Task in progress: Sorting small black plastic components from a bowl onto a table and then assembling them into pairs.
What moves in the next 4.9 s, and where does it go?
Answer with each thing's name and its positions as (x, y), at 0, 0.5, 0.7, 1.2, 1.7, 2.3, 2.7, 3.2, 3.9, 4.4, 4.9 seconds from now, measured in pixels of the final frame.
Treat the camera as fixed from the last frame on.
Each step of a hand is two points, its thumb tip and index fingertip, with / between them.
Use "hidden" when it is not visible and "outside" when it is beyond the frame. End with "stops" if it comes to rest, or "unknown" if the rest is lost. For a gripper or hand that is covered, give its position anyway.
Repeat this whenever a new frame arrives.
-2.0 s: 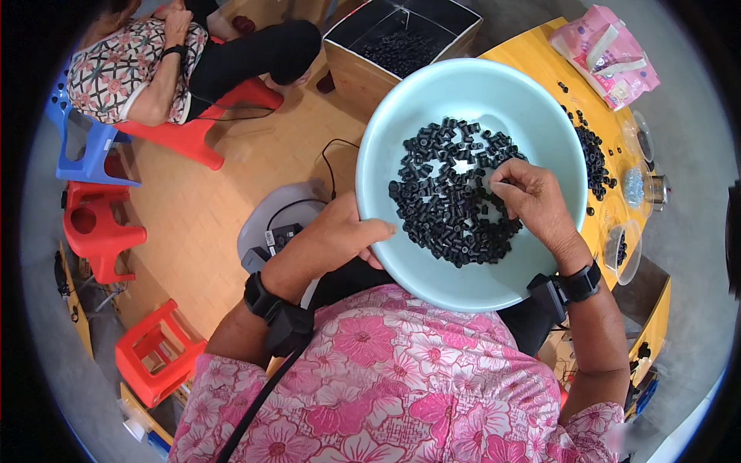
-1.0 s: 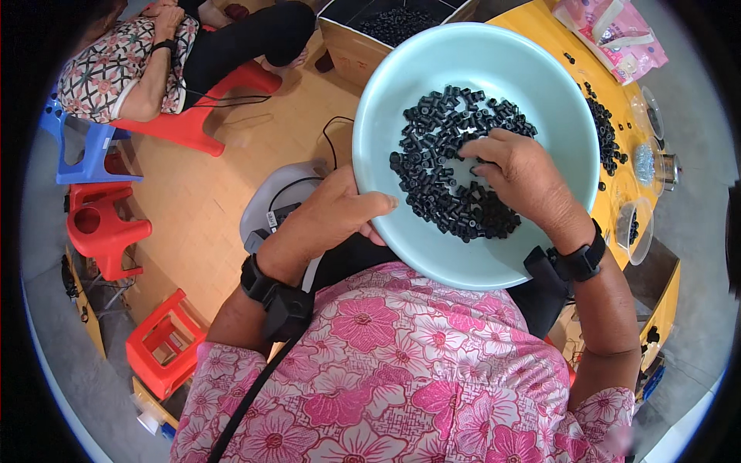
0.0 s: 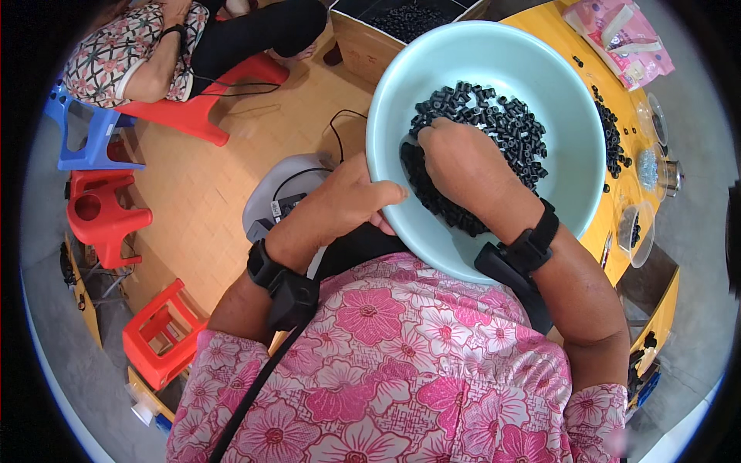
right hand: (435, 156)/(435, 157) (442, 156)/(438, 147) (454, 166)/(452, 153) (476, 160)/(470, 154) (505, 135)/(477, 137) (520, 130)/(495, 119) (480, 169)/(481, 152) (472, 183)/(482, 170) (541, 169)/(530, 172) (531, 187)/(524, 186) (503, 206)/(496, 201)

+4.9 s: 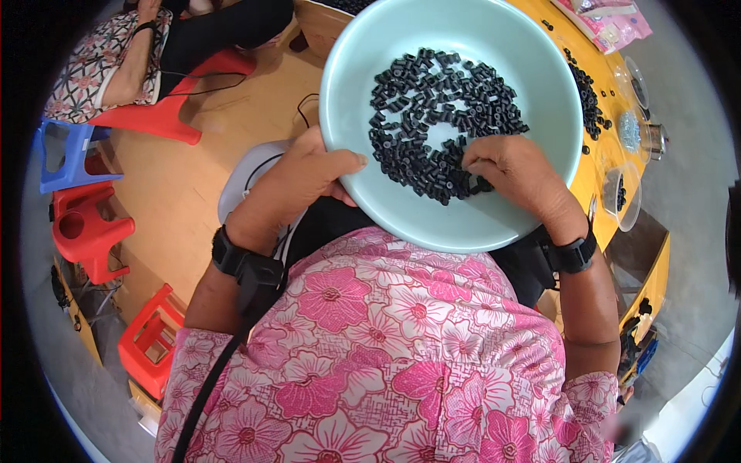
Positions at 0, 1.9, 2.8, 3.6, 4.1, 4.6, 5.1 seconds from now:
light blue plastic basin: (450, 120) (327, 47) (280, 80) (325, 97) (361, 78) (365, 79) (359, 82)
handful of small black plastic tubes: hidden (506, 82) (503, 76) (487, 85) (461, 80) (374, 80) hidden
left hand: (363, 157)/(366, 139) (234, 117)/(248, 92) (211, 138)/(223, 120) (251, 132)/(265, 116) (281, 94)/(299, 80) (292, 98)/(314, 84) (290, 105)/(305, 91)
right hand: (475, 170)/(468, 166) (577, 99)/(578, 86) (491, 72)/(526, 47) (464, 90)/(491, 47) (448, 81)/(468, 44) (369, 81)/(372, 44) (491, 77)/(484, 63)

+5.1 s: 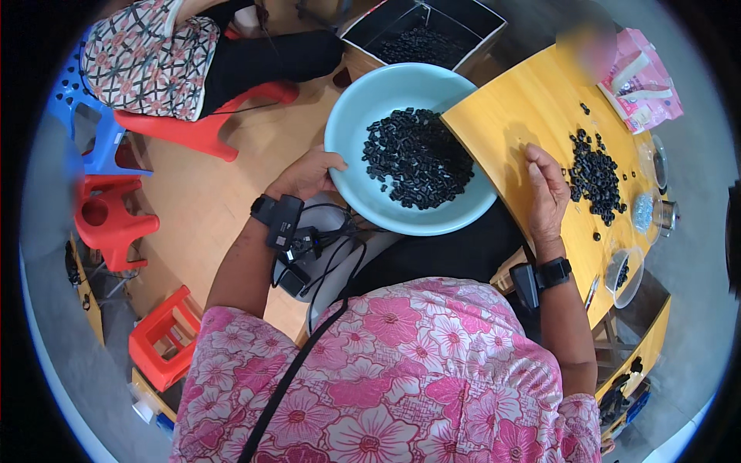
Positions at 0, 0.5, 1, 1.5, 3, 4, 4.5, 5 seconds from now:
light blue plastic basin: (412, 149) (365, 123) (320, 71) (474, 21) (566, 69) (591, 70) stops
left hand: (347, 163)/(359, 147) (307, 156)/(318, 134) (262, 129)/(271, 113) (371, 54)/(379, 39) (497, 58)/(499, 54) (544, 72)/(543, 75) (552, 131)/(543, 116) (567, 168)/(590, 133)
right hand: (532, 167)/(528, 151) (523, 178)/(522, 162) (510, 181)/(514, 167) (565, 139)/(570, 115) (562, 148)/(570, 129) (558, 150)/(568, 132) (571, 162)/(584, 143) (613, 174)/(632, 174)

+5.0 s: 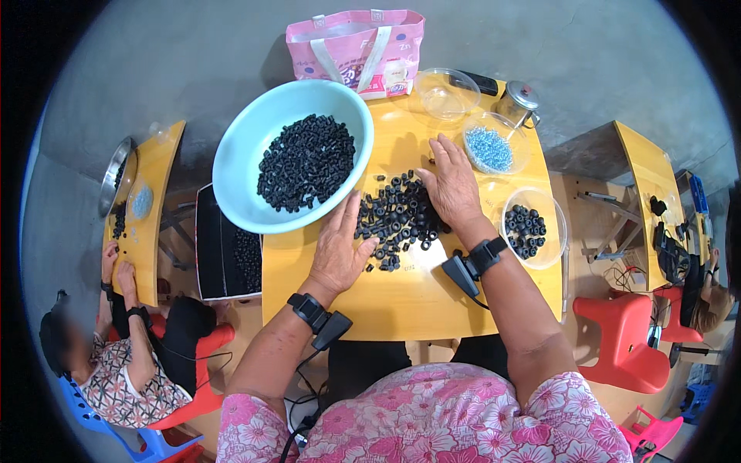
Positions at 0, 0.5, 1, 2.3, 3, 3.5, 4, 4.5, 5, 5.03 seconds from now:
pile of black plastic rings: (402, 215) (401, 217) (406, 213) (405, 255) (404, 258) stops
left hand: (373, 239)/(353, 191) (372, 234)/(361, 188) (390, 223)/(374, 170) (402, 253)/(395, 205) (375, 254)/(375, 219) (343, 266)/(329, 229) (341, 258)/(332, 225) (343, 345)/(338, 315) unknown
right hand: (421, 171)/(436, 142) (419, 173)/(430, 160) (429, 184)/(438, 161) (403, 236)/(401, 204) (419, 213)/(404, 199) (430, 203)/(413, 186) (477, 232)/(466, 204) (570, 423)/(573, 387) unknown

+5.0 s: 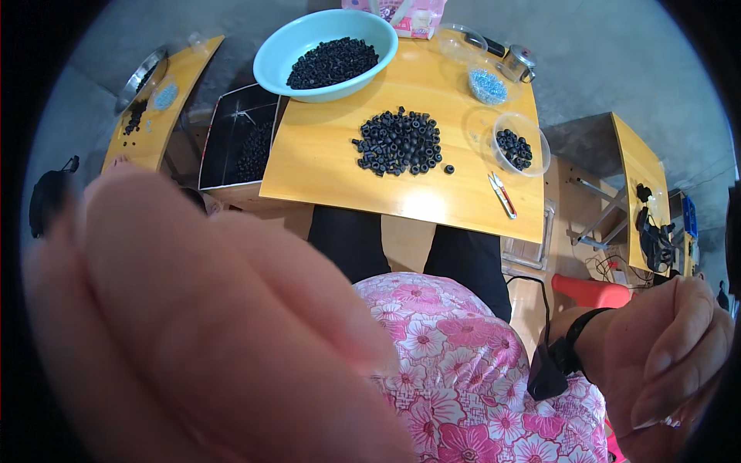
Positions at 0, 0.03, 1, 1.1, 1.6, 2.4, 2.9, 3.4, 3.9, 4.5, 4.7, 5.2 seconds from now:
single black plastic ring: (449, 169) (449, 169) (449, 169) (449, 169) (449, 169) (449, 169) (442, 167) (417, 204) (404, 201) stops
left hand: outside/(201, 434) outside outside/(141, 381) outside/(146, 370) outside/(176, 370) (378, 226)/(389, 216) (406, 221)/(414, 215) (408, 213)/(414, 209) (401, 208)/(406, 209) stops

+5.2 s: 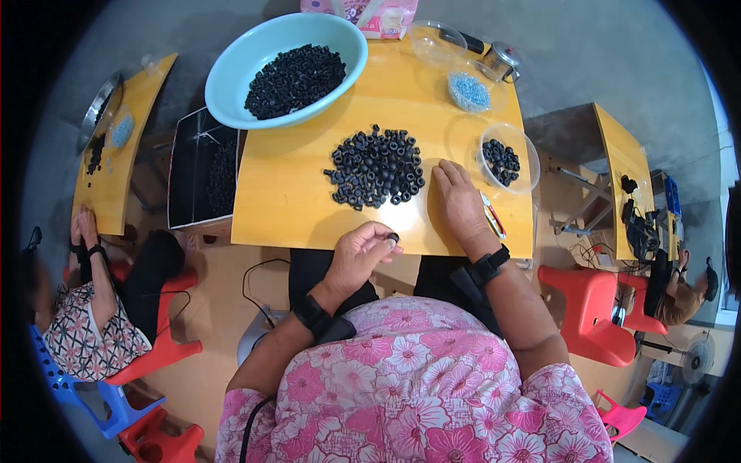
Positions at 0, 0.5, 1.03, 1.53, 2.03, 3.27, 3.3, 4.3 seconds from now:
single black plastic ring: (393, 237) (394, 241) (396, 241) (395, 243) (393, 245) (394, 270) (394, 270) (384, 256)
right hand: (440, 186)/(441, 179) (470, 196)/(465, 178) (427, 222)/(429, 208) (441, 221)/(430, 216) (440, 220)/(438, 207) (407, 247)/(400, 233) stops

